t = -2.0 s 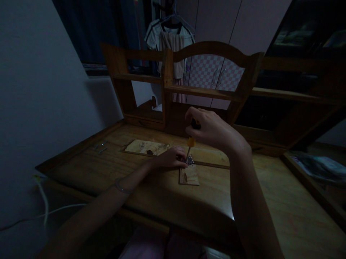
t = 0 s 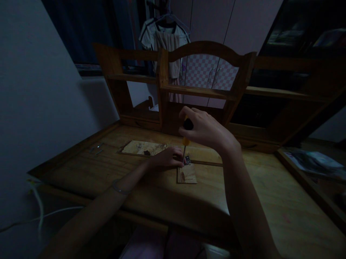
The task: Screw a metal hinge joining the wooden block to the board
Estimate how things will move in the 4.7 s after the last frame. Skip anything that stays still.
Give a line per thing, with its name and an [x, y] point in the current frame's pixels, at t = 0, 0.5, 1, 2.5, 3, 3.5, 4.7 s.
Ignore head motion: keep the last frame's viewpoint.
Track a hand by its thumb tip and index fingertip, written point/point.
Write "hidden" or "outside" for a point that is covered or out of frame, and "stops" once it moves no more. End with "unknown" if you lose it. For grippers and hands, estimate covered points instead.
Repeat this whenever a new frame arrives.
yellow and black screwdriver: [186, 139] [186, 138] [187, 138] [241, 124] [242, 123] [245, 123] [247, 125]
small metal hinge: [187, 160] [187, 163] [188, 164] [190, 168] [190, 168] [191, 171] hidden
left hand: [185, 166]/[186, 164] [185, 166]/[185, 164] [185, 166]/[185, 164] [102, 142]/[91, 146] [175, 165]/[175, 159] [186, 169]/[186, 167] unknown
right hand: [183, 129]/[181, 120] [182, 126]/[183, 119] [184, 125]/[185, 124] [253, 99]/[251, 92] [252, 100]/[250, 93] [260, 98]/[255, 95] [263, 98]/[257, 95]

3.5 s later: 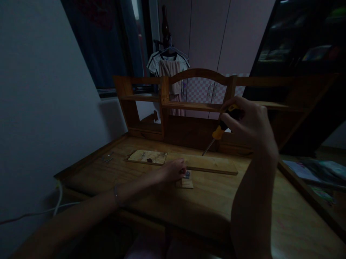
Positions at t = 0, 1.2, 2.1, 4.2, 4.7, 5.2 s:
yellow and black screwdriver: [219, 132] [220, 133] [223, 132] [227, 132] stops
small metal hinge: [186, 174] hidden hidden hidden hidden [164, 153]
right hand: [225, 114]/[223, 111] [227, 114]/[224, 112] [230, 114]/[227, 110] [236, 114]/[233, 110] stops

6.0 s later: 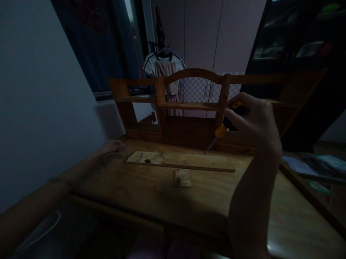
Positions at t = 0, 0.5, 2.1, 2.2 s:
yellow and black screwdriver: [222, 130] [216, 132] [205, 132] [205, 131]
small metal hinge: [128, 158] [104, 159] stops
right hand: [228, 111]/[226, 107] [221, 112]/[219, 110] [208, 115]/[206, 111] [208, 115]/[205, 112]

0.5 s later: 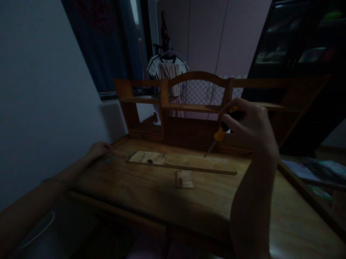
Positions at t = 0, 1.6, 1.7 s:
yellow and black screwdriver: [221, 134] [211, 134] [210, 133]
left hand: [118, 145]/[116, 148] [182, 190]/[181, 174] [181, 191]/[181, 173]
right hand: [226, 115]/[224, 113] [214, 117]/[212, 113] [213, 117]/[211, 114]

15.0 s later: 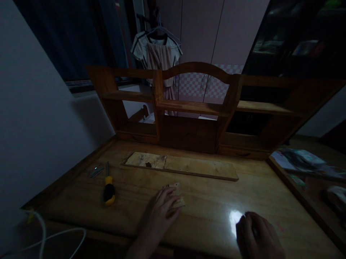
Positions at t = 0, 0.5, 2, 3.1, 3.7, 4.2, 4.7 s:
small wooden block: [175, 196] [175, 194] [175, 193] [176, 192] [178, 195] [178, 197] [187, 205]
left hand: [177, 207]/[180, 199] [182, 205]/[184, 202] [181, 203]/[183, 203] [179, 203]/[182, 201] [180, 204]/[184, 196] [178, 208]/[176, 180] [182, 216]/[186, 188]
right hand: [245, 222]/[246, 217] [247, 221]/[246, 217] [243, 223]/[244, 218] [245, 221]/[246, 217] [244, 224]/[244, 219] [243, 223]/[243, 219] [196, 205]/[197, 191]

